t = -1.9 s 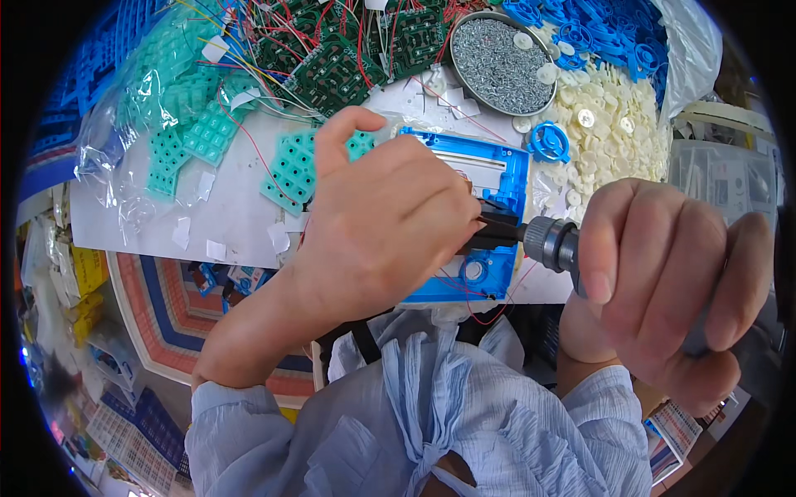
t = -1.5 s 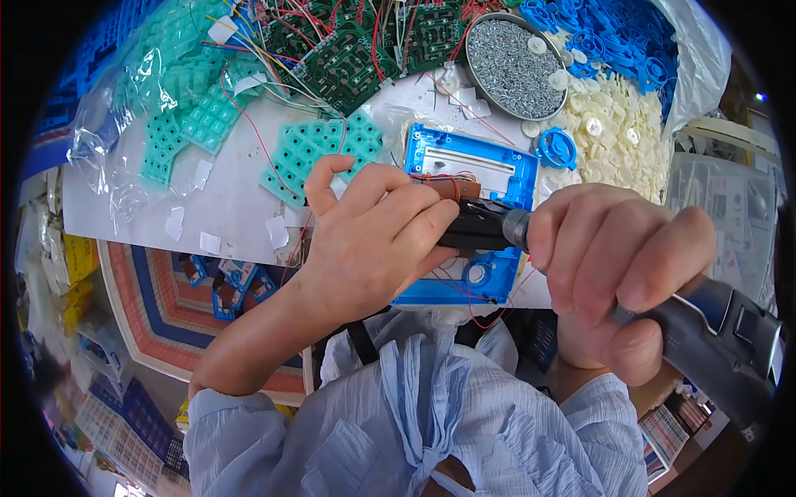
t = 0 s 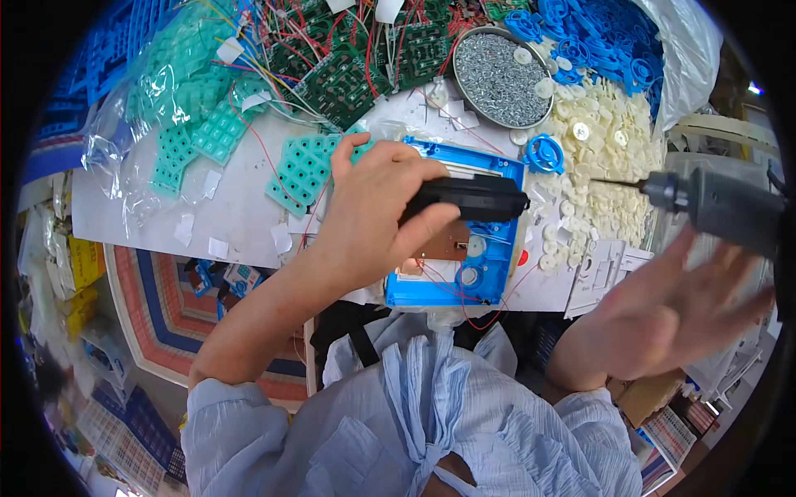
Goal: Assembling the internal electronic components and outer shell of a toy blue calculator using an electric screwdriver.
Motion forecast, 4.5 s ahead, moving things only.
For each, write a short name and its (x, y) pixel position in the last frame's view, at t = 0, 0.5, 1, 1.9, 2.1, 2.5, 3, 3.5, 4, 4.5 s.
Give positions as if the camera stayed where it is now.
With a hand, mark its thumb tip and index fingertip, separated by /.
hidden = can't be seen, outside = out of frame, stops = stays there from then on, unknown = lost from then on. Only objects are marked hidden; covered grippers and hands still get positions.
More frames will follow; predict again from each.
grey electric screwdriver: (728, 207) (728, 207) (728, 207) (744, 264) (738, 231) (731, 274) (724, 278) (683, 201) (653, 177) (705, 321)
black plastic roller module: (460, 199) (486, 174) (469, 170) (488, 171) (488, 171) (488, 171) (488, 171) (488, 171) (506, 178) (363, 252)
blue toy shell with circuit board: (458, 234) (458, 234) (458, 234) (458, 234) (458, 234) (458, 234) (458, 234) (458, 234) (462, 236) (400, 267)
left hand: (446, 218)/(438, 178) (422, 217)/(438, 162) (425, 227)/(447, 172) (506, 80)/(496, 74) (511, 105)/(500, 102) (512, 172)/(516, 181) (507, 180)/(512, 178) (502, 63)/(502, 39) (467, 197)/(480, 173) (342, 261)/(365, 185)
right hand: (635, 304)/(746, 191) (497, 200)/(492, 155) (495, 192)/(493, 157) (743, 296)/(751, 143) (706, 254)/(716, 138) (736, 312)/(760, 256) (761, 329)/(772, 281) (620, 155)/(632, 133) (546, 135)/(577, 139) unknown

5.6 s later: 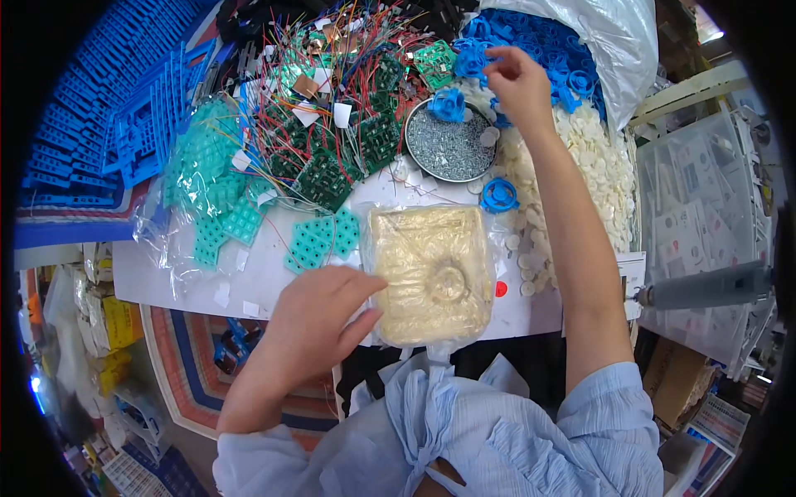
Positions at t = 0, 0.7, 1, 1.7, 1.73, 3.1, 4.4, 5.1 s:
blue plastic ring knob: (473, 60) (476, 117) (456, 270) (450, 279) stops
blue plastic ring knob: (448, 106) (441, 120) stops
blue toy shell with keypad holes: hidden hidden hidden hidden hidden hidden (138, 127) (384, 252)
white printed faceplate: hidden hidden hidden hidden hidden hidden (685, 314) (557, 242)
left hand: (374, 315)/(380, 284) (402, 284)/(410, 259) (445, 276)/(445, 242) (427, 307)/(446, 273) (427, 307)/(445, 274) (427, 329)/(451, 309) (90, 107)/(104, 105) (347, 167)/(355, 186)
right hand: (491, 75)/(487, 51) (482, 138)/(495, 113) (468, 297)/(469, 257) (451, 313)/(448, 299) (453, 312)/(449, 297) (576, 299)/(594, 258) (717, 312)/(719, 301) (628, 193)/(601, 191)

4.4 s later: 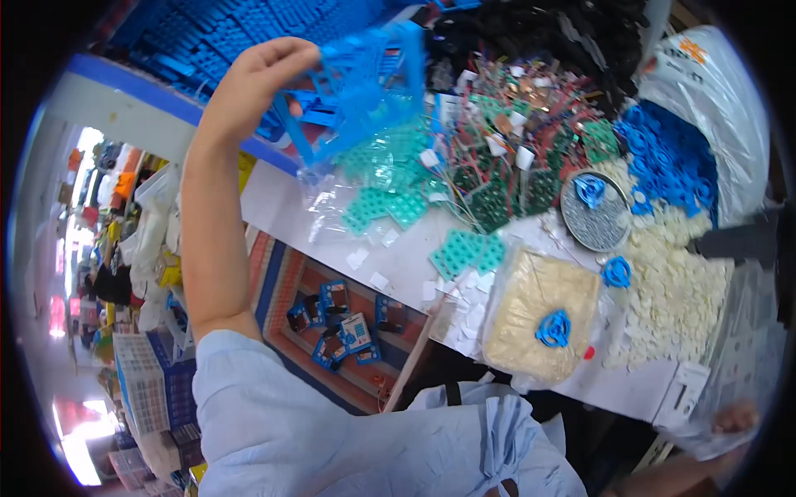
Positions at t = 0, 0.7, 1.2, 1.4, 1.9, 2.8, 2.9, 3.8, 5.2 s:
blue toy shell with keypad holes: (354, 93) (521, 277) (543, 282) (536, 291) (534, 284) (533, 285) (533, 285) (511, 284) (498, 275)
white printed faceplate: (719, 416) (644, 311) (569, 279) (529, 294) (509, 298) (502, 302) (501, 302) (487, 297) (462, 291)
left hand: (316, 51)/(323, 57) (520, 202)/(517, 219) (493, 282)/(506, 267) (495, 303)/(498, 263) (480, 295)/(487, 259) (480, 308)/(481, 269) (480, 310)/(481, 271) (447, 287)/(446, 247) (422, 281)/(421, 244)
right hand: (744, 419)/(748, 410) (703, 285)/(685, 278) (620, 285)/(602, 280) (578, 295)/(579, 267) (556, 333)/(555, 286) (536, 349)/(550, 299) (537, 350)/(549, 300) (518, 365)/(528, 290) (510, 349)/(501, 288)

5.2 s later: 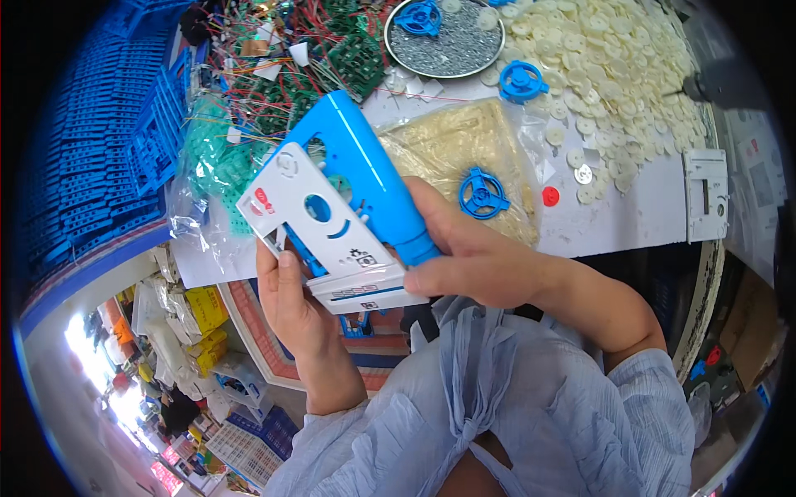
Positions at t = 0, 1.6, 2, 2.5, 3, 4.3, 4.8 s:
blue toy shell with keypad holes: (354, 186) (354, 201) (354, 200) (371, 179) (366, 154) (455, 182) (452, 187)
white printed faceplate: (323, 234) (346, 241) (346, 240) (366, 209) (366, 185) hidden hidden
left hand: (284, 251)/(275, 211) (278, 249)/(269, 212) (288, 255)/(271, 216) (299, 211)/(307, 184) (293, 204)/(297, 170) (414, 240)/(383, 185) (431, 244)/(454, 204)
right hand: (399, 276)/(364, 198) (411, 280)/(386, 197) (414, 270)/(388, 202) (444, 276)/(414, 178) (467, 251)/(439, 167) (513, 192)/(507, 138) (509, 191)/(495, 145)

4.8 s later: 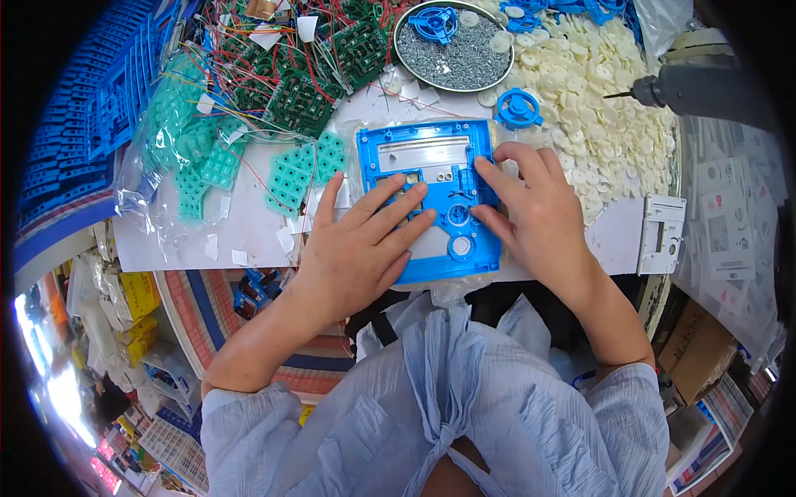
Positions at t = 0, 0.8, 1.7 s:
small white plastic disc: hidden (543, 139) (471, 255)
left hand: (397, 254)/(428, 217) (429, 250)/(453, 219) (460, 272)/(454, 276)
right hand: (484, 211)/(482, 164) (546, 150)/(551, 137) (481, 268)/(485, 250)

